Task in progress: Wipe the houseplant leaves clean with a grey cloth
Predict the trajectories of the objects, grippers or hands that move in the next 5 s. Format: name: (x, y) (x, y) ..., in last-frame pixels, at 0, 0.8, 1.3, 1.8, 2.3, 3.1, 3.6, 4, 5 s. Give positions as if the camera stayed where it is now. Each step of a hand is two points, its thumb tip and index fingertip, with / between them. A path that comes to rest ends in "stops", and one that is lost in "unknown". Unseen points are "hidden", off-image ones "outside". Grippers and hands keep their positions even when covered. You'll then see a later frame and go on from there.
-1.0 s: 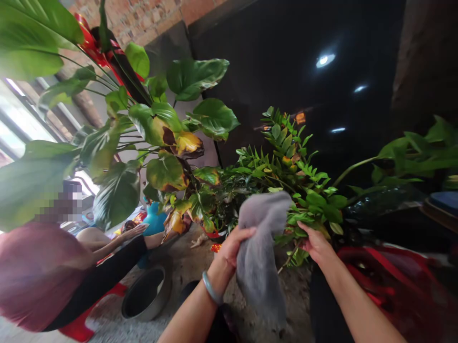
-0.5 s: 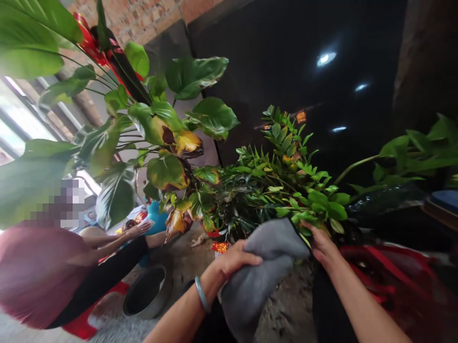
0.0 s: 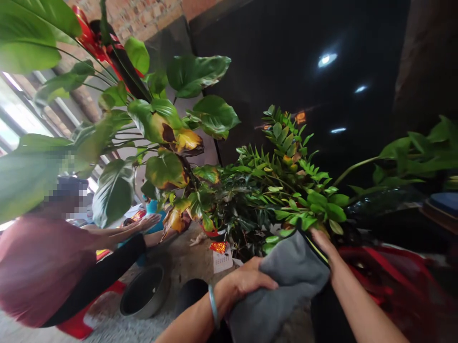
grey cloth: (282, 286) (254, 230) (261, 268) (266, 276) (264, 283) (245, 214) (261, 252) (278, 276) (256, 272)
left hand: (276, 280)/(280, 270) (255, 221)/(253, 215) (263, 251)/(265, 240) (268, 268)/(271, 255) (264, 267)/(267, 256) (246, 211)/(244, 205) (263, 243)/(263, 233) (279, 269)/(281, 256) (259, 261)/(261, 250)
right hand: (304, 219)/(301, 219) (294, 222)/(298, 223) (296, 222)/(300, 224) (296, 222)/(299, 223) (295, 222)/(300, 223) (291, 221)/(297, 224) (288, 225)/(300, 229) (289, 231)/(294, 225) (295, 220)/(300, 222)

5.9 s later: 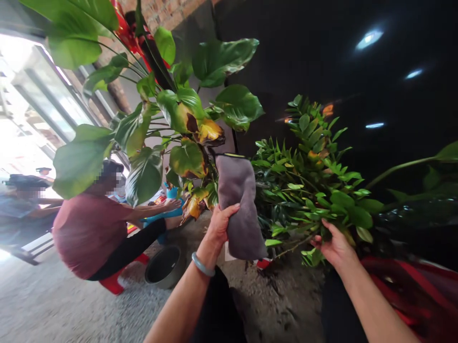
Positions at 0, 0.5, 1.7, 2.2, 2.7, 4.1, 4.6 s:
grey cloth: (240, 207) (231, 207) (235, 220) (234, 205) (249, 220) (259, 224) (257, 236)
left hand: (245, 208)/(240, 202) (232, 203)/(228, 198) (235, 220)/(234, 218) (233, 204)/(233, 203) (248, 219)/(249, 211) (260, 216)/(261, 208) (260, 225)/(260, 218)
right hand: (316, 219)/(322, 223) (318, 220)/(323, 222) (319, 221)/(322, 221) (319, 219)/(323, 222) (312, 216)/(319, 216) (312, 213)/(306, 218) (309, 217)/(305, 219)

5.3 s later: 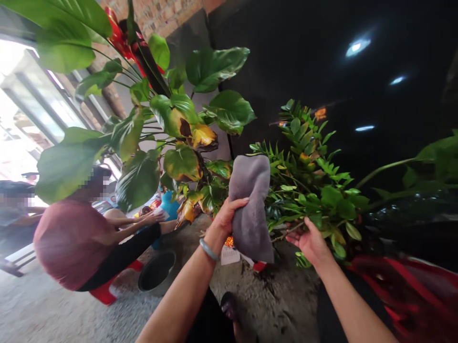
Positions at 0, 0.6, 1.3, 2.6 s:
grey cloth: (251, 207) (245, 204) (258, 262) (258, 275)
left hand: (253, 206)/(252, 199) (248, 206)/(246, 201) (260, 255)/(261, 246) (243, 252)/(246, 254)
right hand: (301, 218)/(297, 220) (300, 218)/(298, 221) (297, 217)/(296, 220) (247, 265)/(248, 260)

